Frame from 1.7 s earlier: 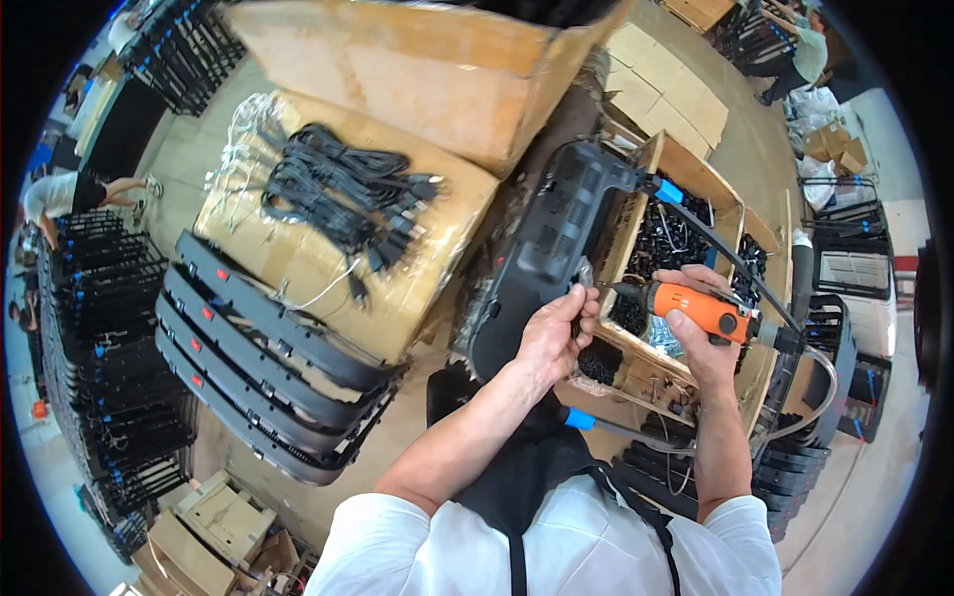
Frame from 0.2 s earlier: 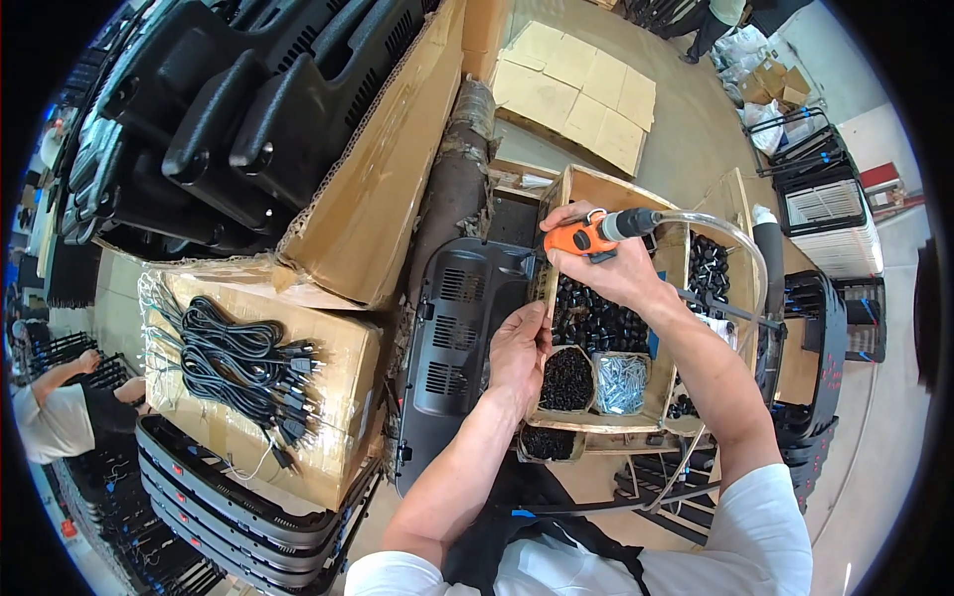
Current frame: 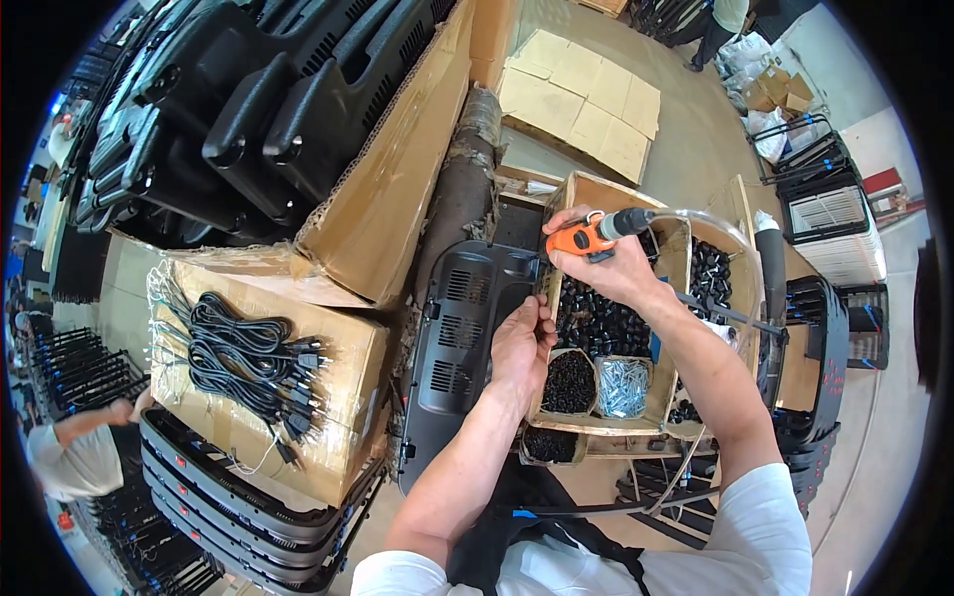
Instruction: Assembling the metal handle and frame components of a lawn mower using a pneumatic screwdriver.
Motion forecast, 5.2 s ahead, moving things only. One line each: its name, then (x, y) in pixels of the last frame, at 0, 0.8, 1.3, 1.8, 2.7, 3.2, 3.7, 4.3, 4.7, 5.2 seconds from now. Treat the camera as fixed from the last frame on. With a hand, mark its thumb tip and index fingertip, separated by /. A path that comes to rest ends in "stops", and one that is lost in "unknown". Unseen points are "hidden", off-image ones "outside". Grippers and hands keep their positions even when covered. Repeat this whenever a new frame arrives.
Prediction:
orange pneumatic screwdriver: (587, 235) (575, 225) (538, 203) (537, 246) (461, 256) (630, 402) (671, 585) (619, 439) stops
black handle frame with vented plastic console: (456, 350) (456, 350) (456, 350) (456, 350) (456, 350) (456, 350) (437, 364) (414, 389) (453, 379) (420, 405)
left hand: (528, 296)/(543, 300) (496, 251)/(513, 248) (513, 298)/(528, 296) (458, 288)/(480, 291) (464, 304)/(476, 296) (519, 417)/(532, 415) (559, 506)/(541, 496) (549, 498)/(518, 500) (582, 514)/(566, 510) (507, 514)/(524, 506)
right hand: (558, 260)/(557, 235) (537, 247)/(536, 201) (505, 238)/(503, 205) (506, 274)/(502, 221) (440, 285)/(437, 255) (593, 404)/(612, 341) (666, 577)/(674, 567) (583, 493)/(577, 498) (650, 259)/(656, 240) (676, 286)/(682, 268)

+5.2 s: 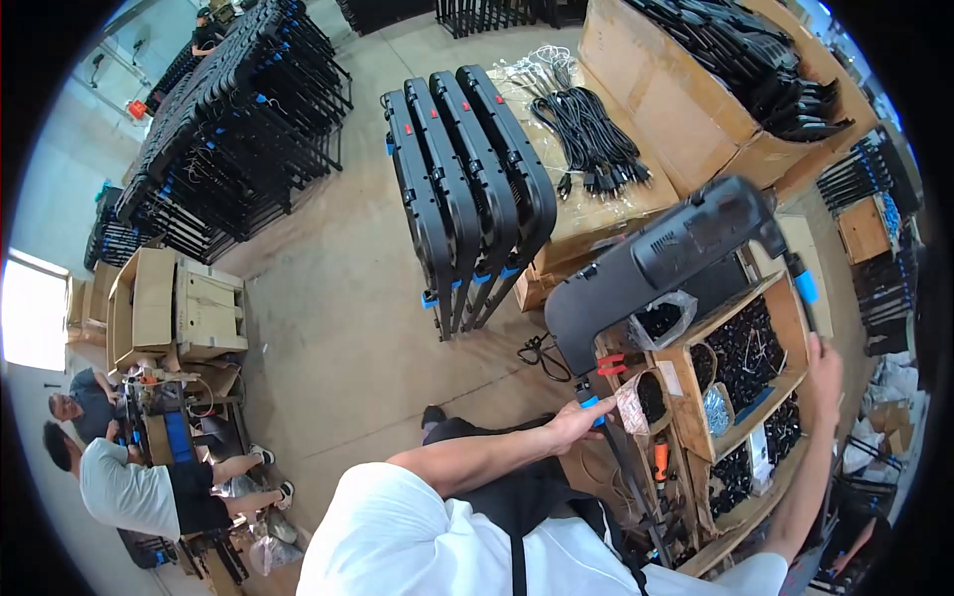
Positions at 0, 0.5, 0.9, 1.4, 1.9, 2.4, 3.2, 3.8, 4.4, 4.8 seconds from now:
black handle frame with vented plastic console: (656, 265) (356, 102) (379, 208) (396, 204) stops
black open handle frame with blue clips: outside outside outside outside outside outside outside outside (621, 593) (706, 476)
left hand: (610, 396)/(610, 413) (361, 253)/(381, 257) (330, 194)/(335, 189) (393, 157)/(392, 153) (356, 351)/(357, 353) (412, 405)/(412, 401) (570, 529)/(572, 522) outside (608, 553)/(598, 544) (616, 316)/(607, 326)

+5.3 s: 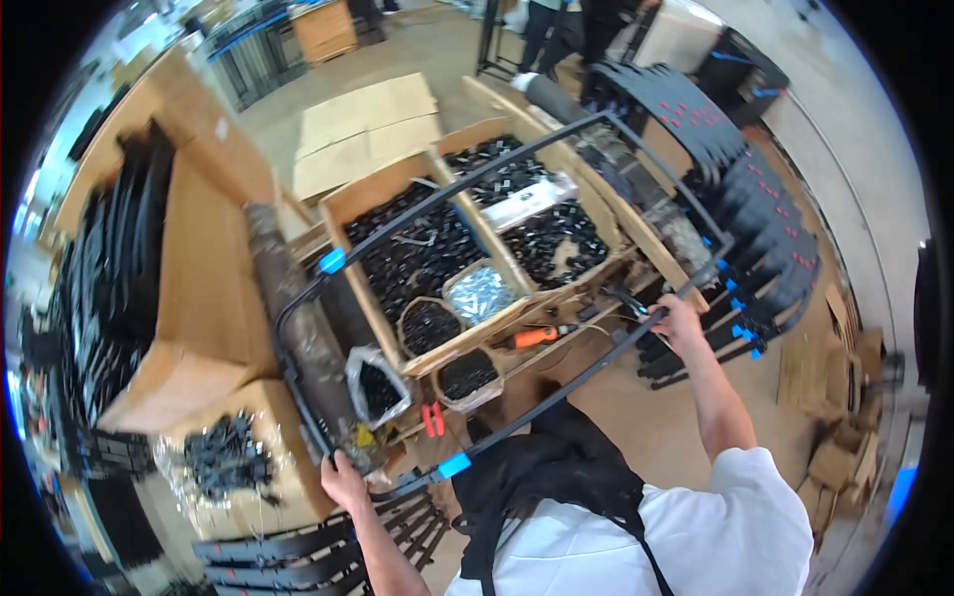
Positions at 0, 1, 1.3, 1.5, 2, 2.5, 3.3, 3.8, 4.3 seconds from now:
black pneumatic drill: (625, 299) (656, 323) (734, 290) (749, 252) (751, 250) (708, 234) (409, 340) (381, 331) (380, 325)
left hand: (336, 453)/(342, 460) (569, 252)/(566, 250) (721, 229)/(718, 232) (761, 233)/(762, 246) (760, 243)/(761, 244) (724, 225)/(717, 224) (399, 323)/(400, 342) (367, 311)/(370, 329) (369, 305)/(369, 324)
right hand: (661, 300)/(654, 307) (655, 333)/(661, 326) (735, 301)/(736, 300) (743, 265)/(746, 274) (746, 262)/(749, 268) (704, 258)/(702, 253) (446, 362)/(418, 327) (407, 351)/(392, 317) (408, 343)/(390, 304)

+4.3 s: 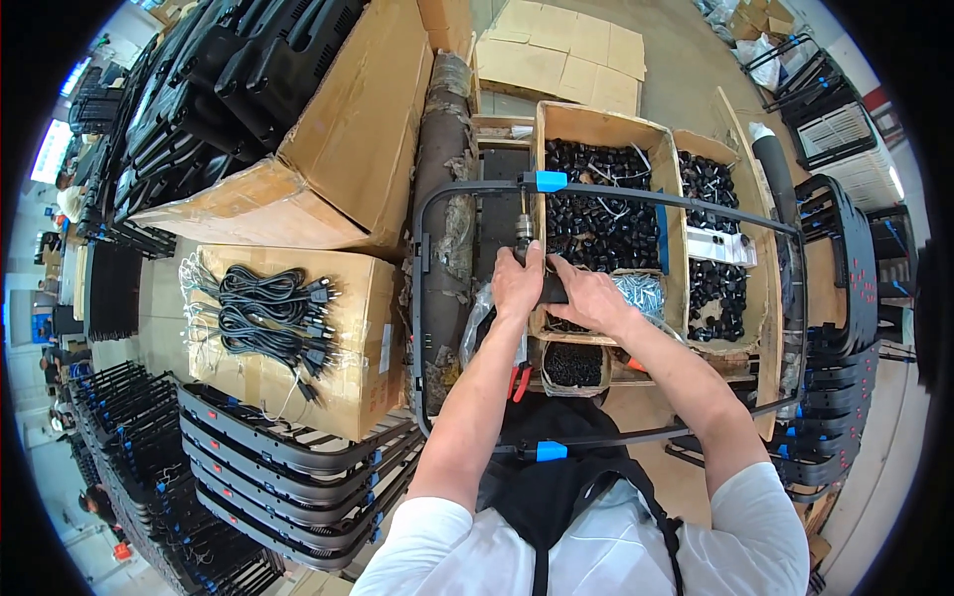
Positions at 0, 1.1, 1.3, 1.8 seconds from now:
black pneumatic drill: (534, 271) (529, 268) (532, 267) (554, 274)
left hand: (535, 243)/(515, 257) (537, 243)/(510, 255) (539, 246)/(509, 255) (563, 256)/(530, 262)
right hand: (553, 308)/(557, 257) (550, 307)/(547, 271) (551, 308)/(549, 273) (575, 312)/(578, 274)

